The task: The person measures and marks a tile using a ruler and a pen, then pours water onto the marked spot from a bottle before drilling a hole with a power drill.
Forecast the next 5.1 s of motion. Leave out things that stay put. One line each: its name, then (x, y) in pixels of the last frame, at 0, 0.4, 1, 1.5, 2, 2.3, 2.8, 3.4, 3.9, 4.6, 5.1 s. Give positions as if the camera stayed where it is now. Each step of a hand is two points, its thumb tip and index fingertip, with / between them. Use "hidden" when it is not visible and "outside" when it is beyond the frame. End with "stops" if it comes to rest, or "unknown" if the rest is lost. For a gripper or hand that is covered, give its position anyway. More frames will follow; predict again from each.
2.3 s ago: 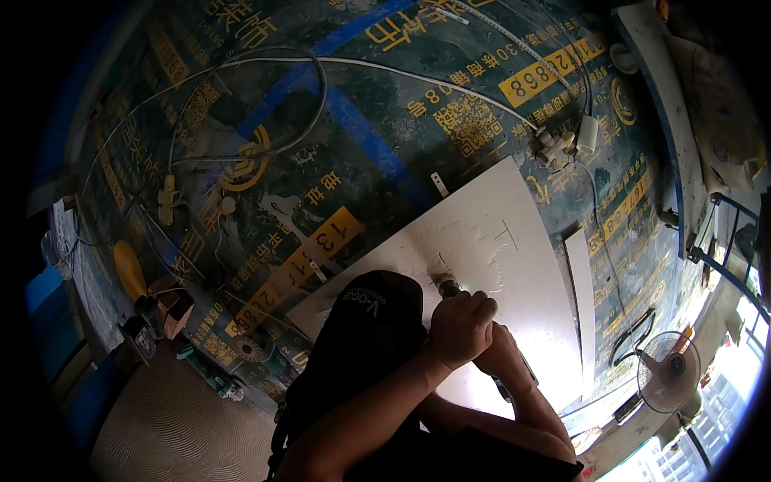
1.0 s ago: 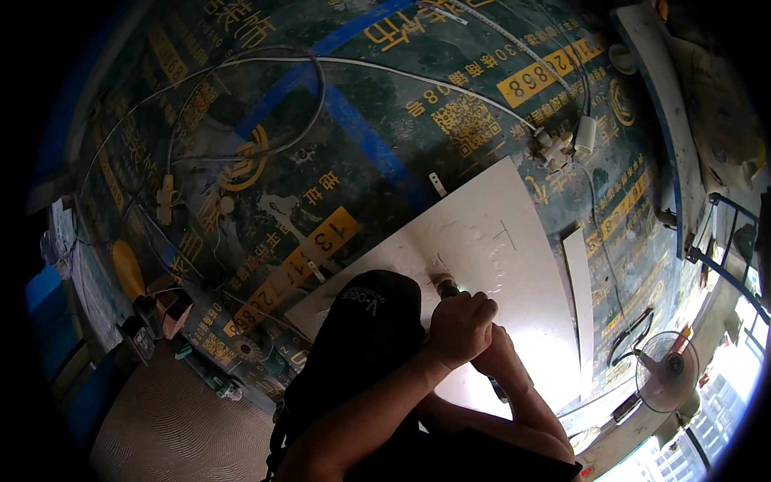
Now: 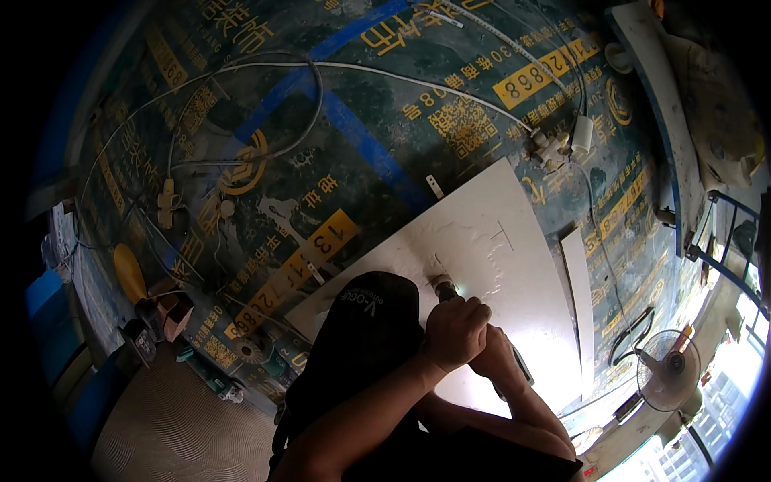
left hand: (483, 318)/(482, 317) (484, 316)/(481, 315) (483, 314)/(483, 311) (484, 312)/(484, 311) (485, 311)/(485, 310) (485, 312)/(485, 310) (486, 314)/(485, 314) (484, 318)/(482, 318) (481, 317)/(481, 316) (480, 308)/(482, 306) (473, 301)/(473, 301)

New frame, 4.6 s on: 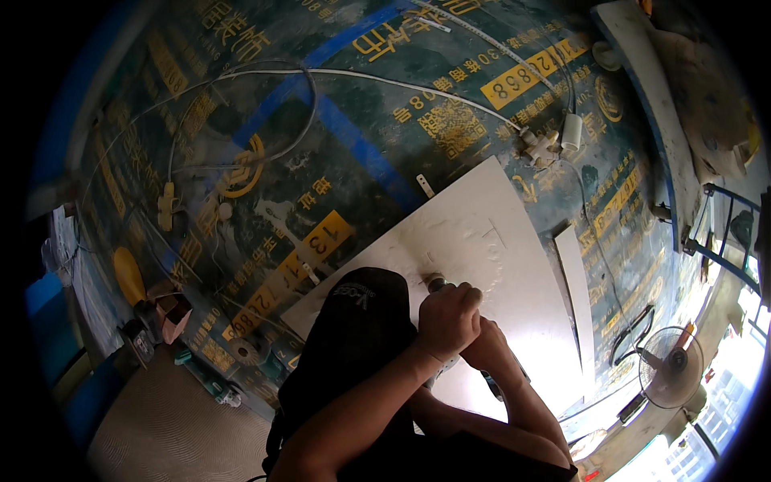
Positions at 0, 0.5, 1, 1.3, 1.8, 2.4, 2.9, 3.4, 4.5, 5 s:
right hand: (450, 334)/(460, 322) (445, 331)/(455, 323) (442, 328)/(448, 321) (440, 328)/(445, 319) stops

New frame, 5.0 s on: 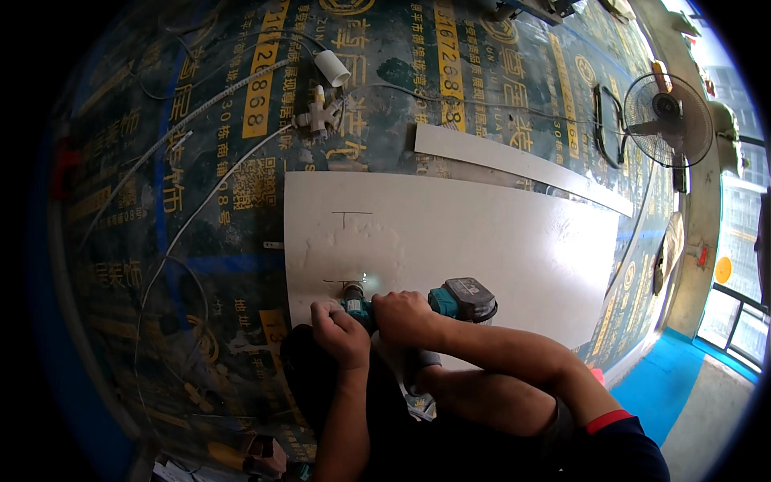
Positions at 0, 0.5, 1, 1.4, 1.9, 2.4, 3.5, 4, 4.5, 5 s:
teal cordless drill with hole saw: (376, 312) (373, 312) (370, 304) (373, 304) (374, 302) (377, 296) (471, 306) (596, 345) (684, 395) (642, 379)
left hand: (331, 309)/(335, 310) (327, 302)/(332, 307) (328, 298)/(331, 301) (330, 307)/(334, 307) (335, 305)/(339, 305) (336, 301)/(341, 302) (250, 325)/(224, 338) (248, 321)/(226, 334) (241, 327)/(222, 339) (212, 355)/(205, 355)
right hand: (387, 326)/(387, 313) (387, 329)/(385, 315) (381, 323)/(381, 317) (389, 325)/(386, 314) (390, 323)/(386, 311) (394, 319)/(391, 311) (466, 340)/(463, 314) (577, 340)/(576, 330) (661, 393)/(676, 370) (633, 402)/(636, 380)

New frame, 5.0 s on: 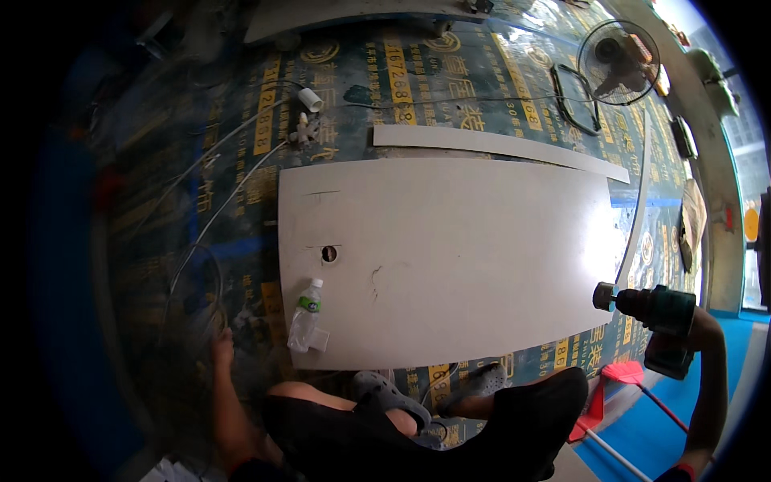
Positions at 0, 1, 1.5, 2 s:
teal cordless drill with hole saw: (661, 317) outside (117, 428) hidden
left hand: (229, 326)/(224, 331) outside (115, 386)/(116, 364) (49, 298)/(55, 294)
right hand: (658, 350)/(654, 321) outside (119, 459)/(119, 398) unknown

